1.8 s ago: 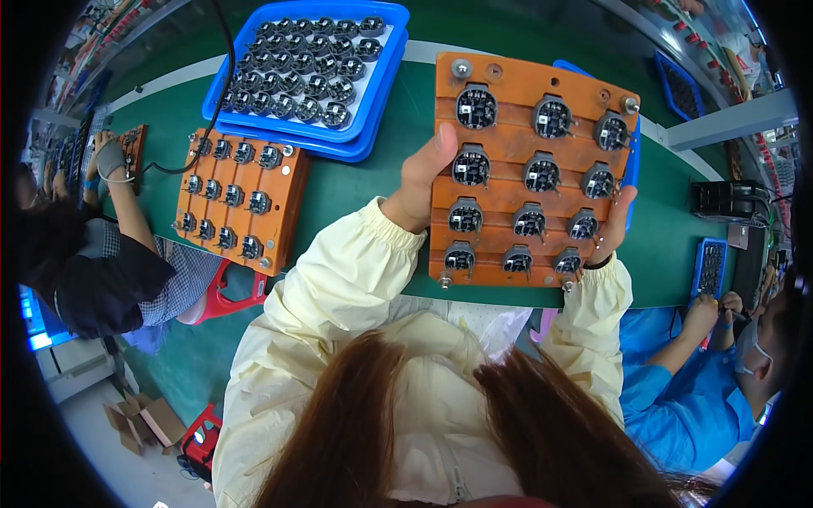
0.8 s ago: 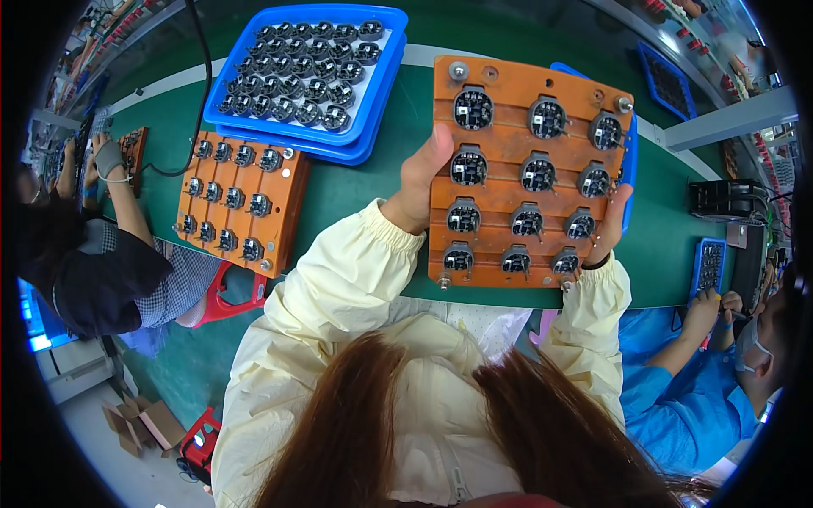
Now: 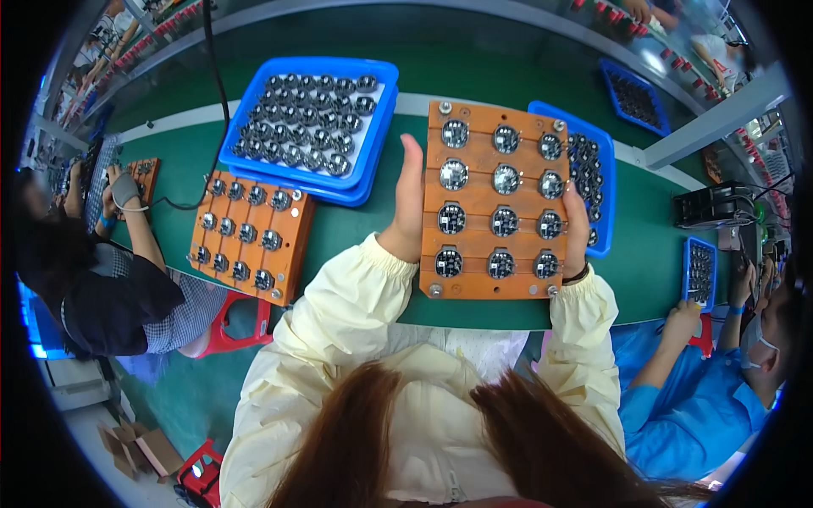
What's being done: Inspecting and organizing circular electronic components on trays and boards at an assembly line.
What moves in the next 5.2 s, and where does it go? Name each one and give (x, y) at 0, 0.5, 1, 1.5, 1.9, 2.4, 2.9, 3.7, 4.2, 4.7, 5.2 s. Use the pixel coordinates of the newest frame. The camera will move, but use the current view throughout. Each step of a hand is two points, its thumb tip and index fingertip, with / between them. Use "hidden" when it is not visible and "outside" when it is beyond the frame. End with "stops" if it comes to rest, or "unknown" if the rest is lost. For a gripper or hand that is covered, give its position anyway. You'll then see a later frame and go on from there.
orange fixture board with round components: (498, 201) (526, 144) (421, 212) (241, 278) (229, 251) (239, 232) (244, 232) (243, 225) stops
blue tray of loose round components: (584, 178) (584, 178) (584, 178) (584, 178) (584, 178) (584, 178) (584, 178) (561, 184) (538, 195) (476, 226) (480, 225)
left hand: (406, 132)/(492, 136) (421, 197)/(490, 157) (352, 271)/(343, 211) (178, 296)/(199, 257) (175, 272)/(191, 240) (185, 233)/(215, 245) (187, 241)/(208, 250) (456, 269)/(449, 261) (492, 178)/(482, 182) (437, 172)/(421, 193) (440, 169)/(428, 188)
right hand: (572, 185)/(544, 174) (565, 199)/(567, 155) (485, 308)/(475, 225) (486, 306)/(447, 229) (479, 301)/(441, 230) (478, 298)/(440, 226) (470, 299)/(439, 227) (601, 189)/(611, 175) (581, 202)/(584, 204) (542, 224)/(543, 238) (512, 149)/(515, 151)

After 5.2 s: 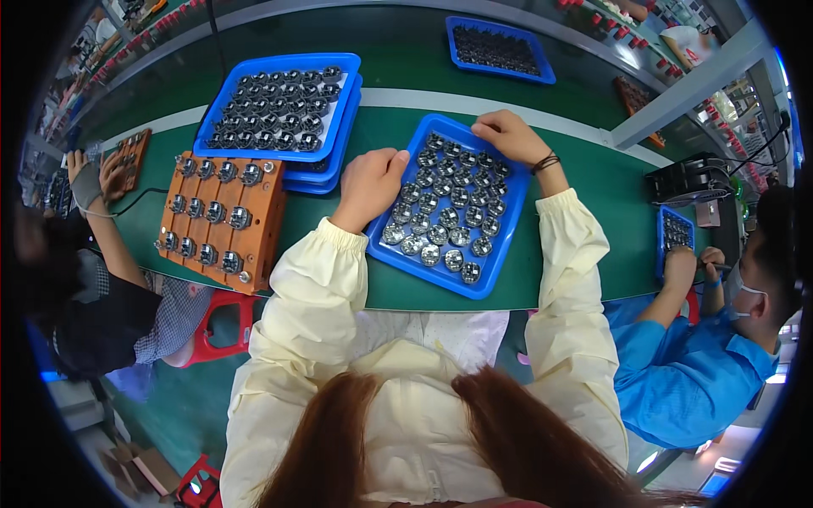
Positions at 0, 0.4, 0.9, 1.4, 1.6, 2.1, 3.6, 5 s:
blue tray of loose round components: (447, 204) (472, 188) (466, 189) (456, 191) (456, 191) (456, 191) (459, 221) (430, 230)
blue tray of components with white liner: (498, 50) (498, 50) (498, 50) (498, 50) (455, 26) (461, 32) (554, 160) (554, 160)
left hand: (404, 152)/(394, 173) (392, 141)/(389, 136) (401, 156)/(382, 135) (393, 145)/(387, 128) (395, 146)/(393, 130) (399, 143)/(400, 128) (403, 160)/(403, 146) (355, 140)/(402, 136)
right hand: (475, 130)/(479, 133) (520, 134)/(532, 149) (533, 213)/(523, 239) (532, 84)/(537, 85) (504, 58)/(515, 58) (520, 75)/(518, 73) (515, 249)/(505, 254) (509, 225)/(506, 229)

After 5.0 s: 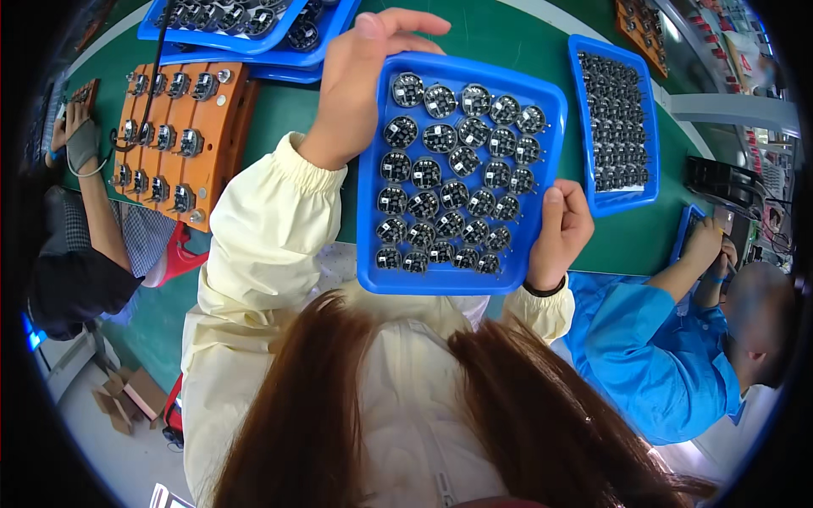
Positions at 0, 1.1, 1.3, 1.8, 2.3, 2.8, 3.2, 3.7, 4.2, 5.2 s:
blue tray of loose round components: (460, 175) (470, 142) (470, 143) (440, 145) (380, 158) (375, 170) (376, 172) (389, 179) (392, 182) (385, 184)
left hand: (365, 8)/(440, 29) (307, 28)/(444, 40) (323, 26)/(444, 43) (355, 19)/(444, 40) (370, 28)/(453, 40) (386, 40)/(453, 48) (387, 37)/(455, 46) (395, 31)/(455, 54) (395, 28)/(456, 52) (394, 26)/(456, 46)
right hand: (552, 188)/(546, 191) (564, 196)/(536, 186) (564, 200)/(537, 180) (523, 117)/(510, 91) (468, 105)/(464, 80) (465, 116)/(458, 91) (464, 114)/(454, 91) (464, 114)/(453, 91) (463, 109)/(455, 93) (466, 105)/(455, 81)

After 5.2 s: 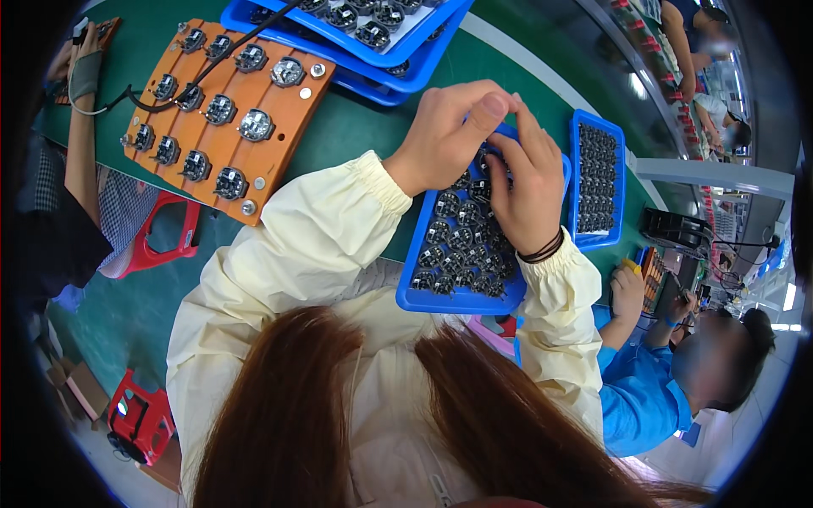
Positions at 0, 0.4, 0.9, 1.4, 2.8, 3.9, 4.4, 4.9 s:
blue tray of loose round components: (473, 218) (471, 220) (471, 220) (477, 221) (472, 222) (470, 235) (471, 233) (474, 228)
left hand: (502, 99)/(510, 110) (503, 100)/(509, 113) (504, 100)/(508, 114) (498, 97)/(507, 113) (503, 100)/(507, 117) (501, 94)/(483, 116) (501, 91)/(482, 116) (506, 114)/(499, 109)
right hand: (500, 156)/(499, 136) (495, 157)/(495, 143) (499, 157)/(497, 139) (496, 154)/(496, 147) (496, 158)/(493, 140) (490, 158)/(486, 142) (488, 152)/(479, 127) (489, 145)/(485, 122)

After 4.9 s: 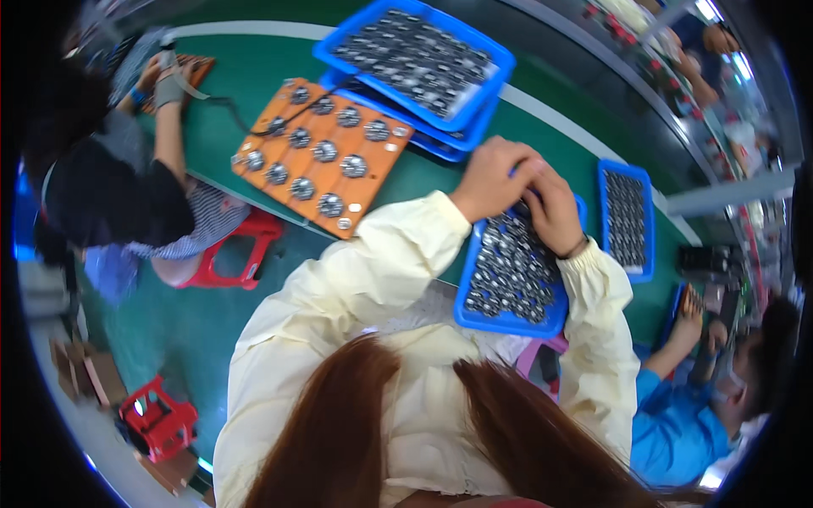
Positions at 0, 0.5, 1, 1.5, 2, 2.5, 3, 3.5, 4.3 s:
left hand: (537, 165)/(533, 163) (540, 195)/(545, 189) (534, 191)/(537, 186) (536, 191)/(535, 186) (532, 176)/(529, 173) (524, 158)/(522, 162) (524, 151)/(521, 168) (524, 159)/(532, 142) (513, 133)/(529, 141)
right hand: (528, 193)/(523, 174) (555, 201)/(557, 193) (545, 206)/(546, 185) (538, 209)/(543, 184) (534, 199)/(536, 192) (525, 185)/(527, 186) (578, 212)/(578, 207) (589, 280)/(596, 267) (571, 273)/(564, 291)

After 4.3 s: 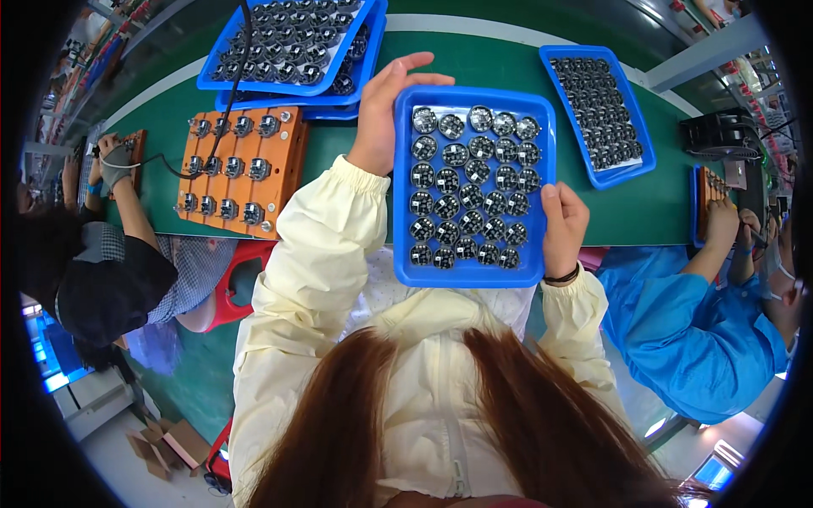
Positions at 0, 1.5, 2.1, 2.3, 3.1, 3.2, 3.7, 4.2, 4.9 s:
blue tray of loose round components: (471, 187) (478, 167) (479, 169) (479, 172) (478, 173) stops
left hand: (400, 61)/(432, 60) (412, 77)/(451, 96) (410, 71)/(447, 91) (408, 71)/(446, 91) stops
right hand: (547, 188)/(546, 210) (544, 63)/(516, 92) (559, 58)/(521, 82) (558, 57)/(518, 83) (554, 54)/(510, 80) (553, 54)/(509, 80) (550, 54)/(496, 79) (545, 56)/(496, 81) (543, 58)/(498, 81)

